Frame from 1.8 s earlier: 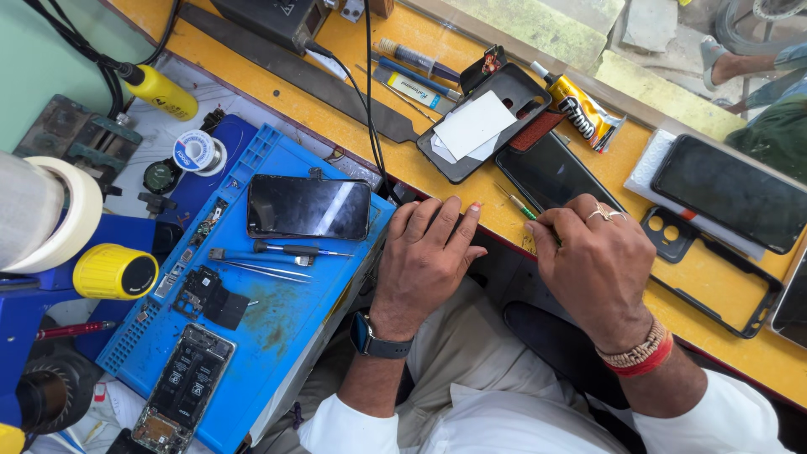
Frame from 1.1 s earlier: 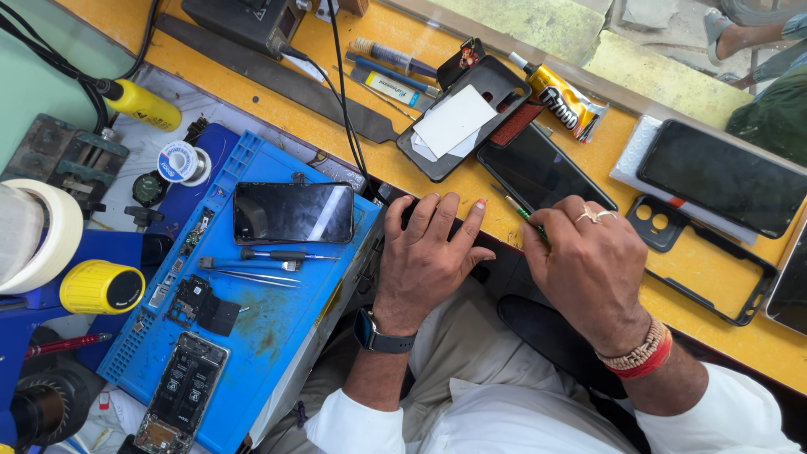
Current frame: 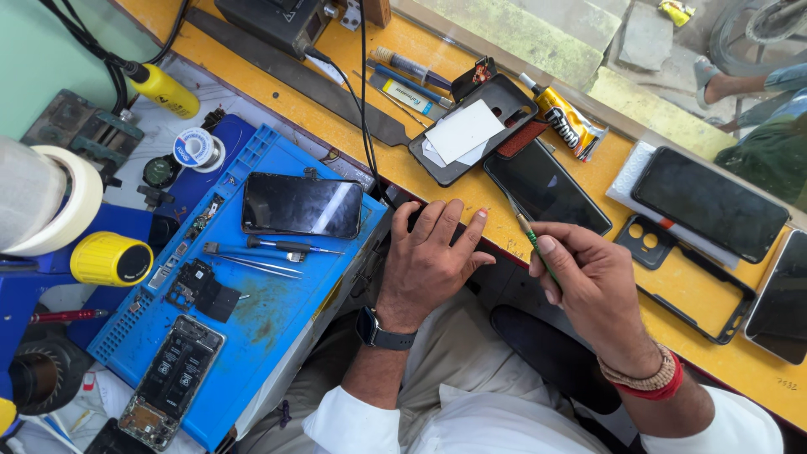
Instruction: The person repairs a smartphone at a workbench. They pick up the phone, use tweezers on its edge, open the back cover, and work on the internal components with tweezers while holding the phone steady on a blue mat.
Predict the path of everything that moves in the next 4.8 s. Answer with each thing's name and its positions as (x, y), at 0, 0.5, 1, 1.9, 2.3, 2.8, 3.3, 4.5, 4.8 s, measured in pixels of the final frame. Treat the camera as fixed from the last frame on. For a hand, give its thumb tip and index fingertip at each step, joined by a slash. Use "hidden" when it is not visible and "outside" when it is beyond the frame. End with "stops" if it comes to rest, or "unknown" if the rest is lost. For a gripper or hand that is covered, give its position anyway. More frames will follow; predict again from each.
green-handled craft knife: (535, 242) (521, 242) (521, 236) (524, 231) stops
left hand: (493, 258)/(481, 212) (497, 269)/(491, 220) (502, 267)/(493, 219) (504, 266)/(498, 216) stops
right hand: (541, 241)/(526, 229) (532, 259)/(521, 237) (532, 256)/(522, 233) (538, 254)/(528, 231) (539, 250)/(528, 228) (540, 252)/(530, 231) stops

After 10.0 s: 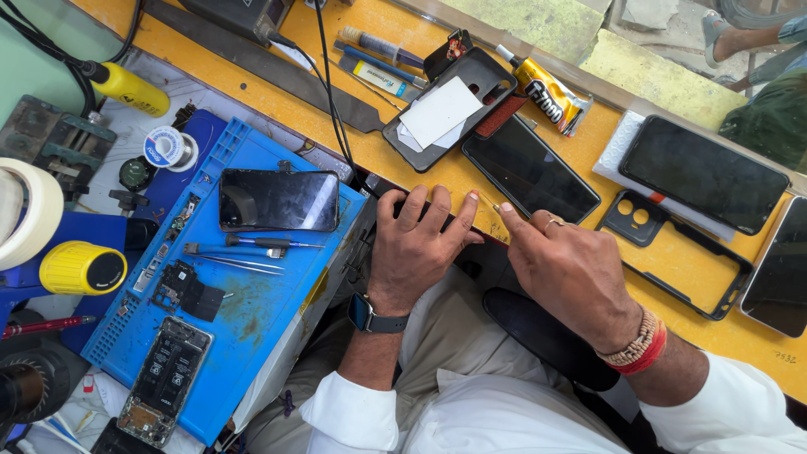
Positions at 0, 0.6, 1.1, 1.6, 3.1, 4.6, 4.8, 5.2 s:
green-handled craft knife: (497, 208) (507, 208) (514, 213) (483, 211) hidden hidden hidden hidden
left hand: (482, 235)/(472, 194) (481, 235)/(467, 194) (470, 237)/(450, 212) (417, 301)/(406, 291) (243, 405)/(221, 411) (173, 431)/(125, 422) (174, 436)/(125, 431) outside/(126, 447)
right hand: (514, 239)/(503, 208) (520, 231)/(511, 206) (519, 228)/(521, 217) (485, 221)/(487, 222) (352, 264)/(359, 270) (188, 367)/(190, 359) (187, 361)/(192, 352) (181, 367)/(186, 359)

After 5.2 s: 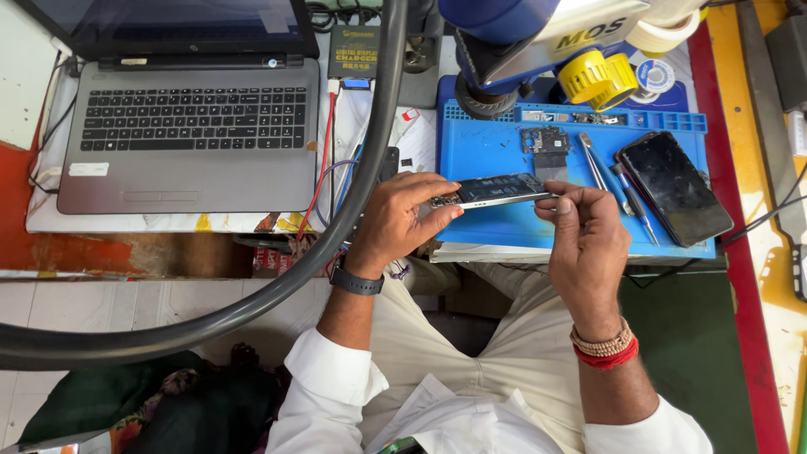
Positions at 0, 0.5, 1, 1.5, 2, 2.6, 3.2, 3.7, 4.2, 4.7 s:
opened smartphone with exposed battery: (489, 192) (502, 192) (512, 177) (515, 176) (505, 177) stops
metal tweezers: (596, 174) (596, 174) (596, 174) (596, 174) (600, 173) (647, 169) (596, 251) stops
left hand: (461, 212)/(457, 186) (470, 198)/(460, 172) (474, 180)/(471, 161) (478, 180)/(473, 160) (482, 180)/(476, 158) (487, 184)/(479, 172) stops
right hand: (562, 198)/(563, 197) (571, 198)/(575, 199) (535, 223)/(535, 218) (546, 220)/(544, 214) (619, 188)/(627, 187) (630, 189)/(636, 189) (564, 237)/(572, 229) stops

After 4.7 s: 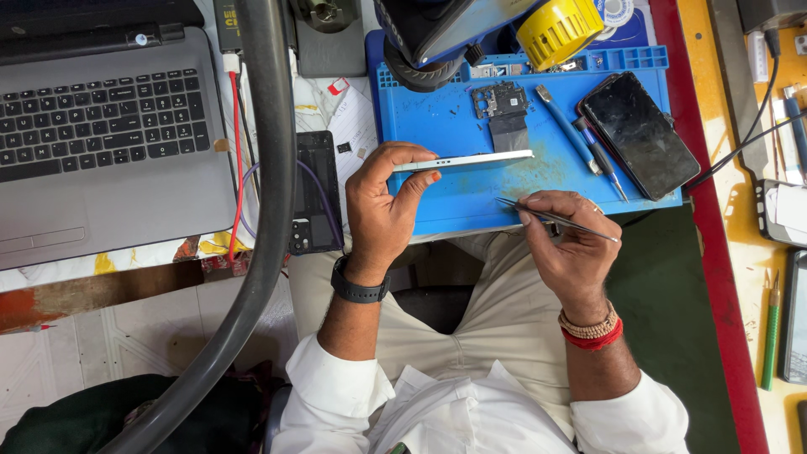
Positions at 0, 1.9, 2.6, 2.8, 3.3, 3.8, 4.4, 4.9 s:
metal tweezers: (560, 219) (558, 218) (557, 218) (558, 219) (562, 192) (520, 156) stops
right hand: (525, 213)/(532, 203) (523, 212)/(532, 203) (523, 212)/(531, 203) (524, 212)/(532, 203) (517, 191)/(540, 178) (482, 168)/(503, 143) (483, 170)/(502, 148) (483, 169)/(500, 152)

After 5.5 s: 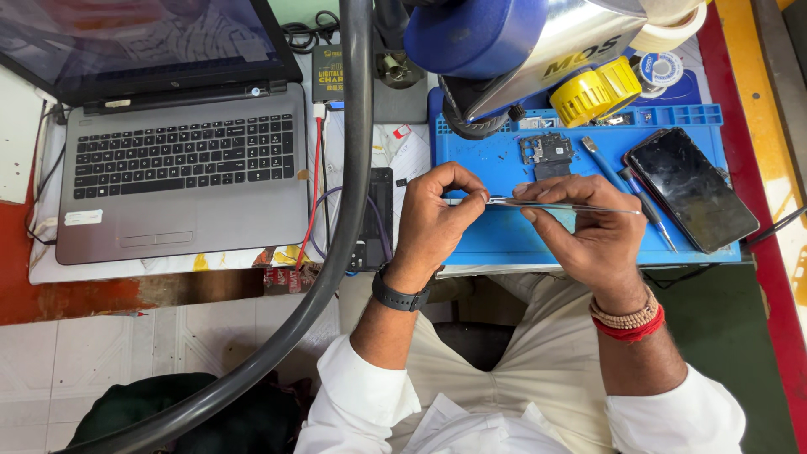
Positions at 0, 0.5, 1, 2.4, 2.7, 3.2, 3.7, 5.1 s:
opened smartphone with exposed battery: (507, 202) (506, 201) (504, 200) (507, 196) (508, 201) (510, 209) (514, 220) (512, 217)
metal tweezers: (565, 206) (566, 203) (563, 203) (725, 226) (652, 192) (603, 177) (587, 168) (587, 168)
left hand: (483, 196)/(481, 196) (483, 193)/(482, 194) (480, 193)/(482, 194) (486, 200)/(482, 192) (487, 213)/(480, 195) (487, 218)/(483, 203) (490, 227)/(485, 215) (489, 223)/(482, 213)
right hand: (527, 212)/(545, 198) (529, 210)/(546, 195) (526, 210)/(543, 195) (665, 214)/(678, 203) (644, 233)/(654, 215) (608, 206)/(610, 203) (574, 204)/(579, 201) (568, 196)/(563, 200)

